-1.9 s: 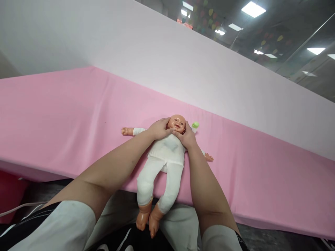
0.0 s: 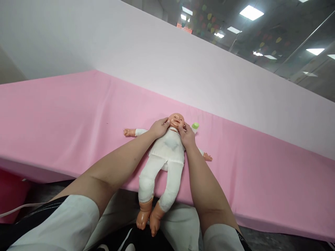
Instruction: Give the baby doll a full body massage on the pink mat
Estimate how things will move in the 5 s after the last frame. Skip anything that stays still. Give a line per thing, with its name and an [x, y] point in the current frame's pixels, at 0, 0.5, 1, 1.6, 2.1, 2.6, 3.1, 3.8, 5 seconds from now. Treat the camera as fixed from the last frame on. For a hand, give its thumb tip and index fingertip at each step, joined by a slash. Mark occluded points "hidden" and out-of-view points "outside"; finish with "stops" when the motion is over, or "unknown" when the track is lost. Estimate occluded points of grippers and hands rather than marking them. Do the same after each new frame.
left hand: [171, 121]/[172, 122] [174, 124]/[172, 122] [171, 121]/[172, 121] [173, 123]/[172, 121] [174, 126]/[172, 122] [173, 124]/[172, 121] [174, 126]/[173, 121] [170, 121]/[172, 120] [182, 118]/[181, 116]

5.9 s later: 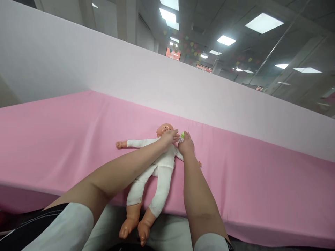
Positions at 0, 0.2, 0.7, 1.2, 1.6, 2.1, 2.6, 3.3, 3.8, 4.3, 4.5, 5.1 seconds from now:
left hand: [179, 129]/[180, 132] [161, 128]/[166, 131] [141, 121]/[155, 124] [150, 124]/[165, 127] [140, 121]/[154, 123] [146, 123]/[160, 125] [143, 123]/[156, 124] [159, 135]/[158, 139] [155, 142]/[156, 143] [156, 142]/[156, 142] [157, 146]/[159, 145] [165, 158]/[170, 149]
right hand: [182, 142]/[185, 132] [177, 137]/[181, 129] [140, 157]/[144, 140] [144, 151]/[152, 133] [131, 170]/[138, 140] [142, 152]/[150, 134] [129, 166]/[138, 136] [159, 145]/[156, 144] [151, 172]/[148, 158] [158, 158]/[158, 147] [170, 149]/[168, 143] [175, 150]/[170, 146]

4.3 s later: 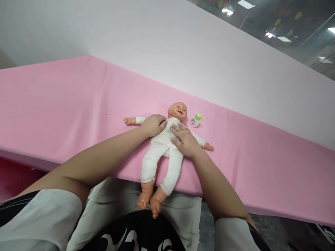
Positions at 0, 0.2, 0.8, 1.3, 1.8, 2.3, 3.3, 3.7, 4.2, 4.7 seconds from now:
left hand: [167, 122]/[167, 122] [168, 126]/[170, 125] [177, 139]/[182, 131] [167, 122]/[170, 121] [171, 127]/[174, 123] [177, 148]/[185, 138] [172, 128]/[175, 122] [180, 163]/[187, 156] [166, 123]/[167, 123] [165, 122]/[165, 122]
right hand: [170, 139]/[169, 128] [182, 131]/[179, 124] [187, 132]/[181, 127] [155, 172]/[148, 152] [182, 132]/[179, 123] [184, 131]/[180, 124] [174, 136]/[176, 124] [186, 132]/[182, 127] [169, 145]/[166, 132] [175, 133]/[174, 125]

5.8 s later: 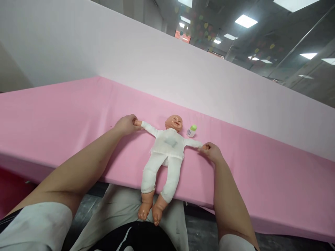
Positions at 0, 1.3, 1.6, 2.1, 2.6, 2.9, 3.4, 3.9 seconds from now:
left hand: [143, 128]/[137, 123] [139, 121]/[141, 121] [141, 124]/[141, 120] [139, 122]/[142, 119] [141, 123]/[141, 121] [141, 121]/[142, 121] [143, 124]/[141, 121] [142, 121]/[141, 121]
right hand: [198, 149]/[203, 148] [206, 142]/[206, 142] [204, 145]/[206, 143] [206, 141]/[206, 143] [203, 144]/[205, 145] [205, 141]/[205, 144] [202, 145]/[205, 144] [203, 141]/[203, 145]

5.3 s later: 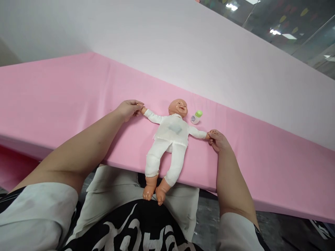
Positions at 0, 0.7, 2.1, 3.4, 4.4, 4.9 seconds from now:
left hand: [143, 108]/[143, 106] [144, 110]/[142, 107] [165, 129]/[168, 125] [164, 131]/[169, 127] [163, 123]/[164, 117] [155, 113]/[153, 108]
right hand: [208, 133]/[211, 134] [206, 134]/[209, 133] [188, 137]/[186, 131] [186, 138]/[180, 132] [193, 131]/[199, 122] [200, 128]/[207, 118]

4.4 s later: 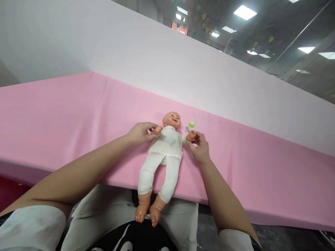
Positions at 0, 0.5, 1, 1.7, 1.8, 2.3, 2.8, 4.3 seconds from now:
left hand: [157, 136]/[159, 129] [149, 126]/[147, 122] unknown
right hand: [187, 142]/[192, 133] [193, 138]/[200, 129] [197, 137]/[204, 132] [194, 139]/[200, 130] [197, 138]/[204, 132] [190, 141]/[195, 133] [191, 139]/[195, 130] [197, 137]/[206, 133]

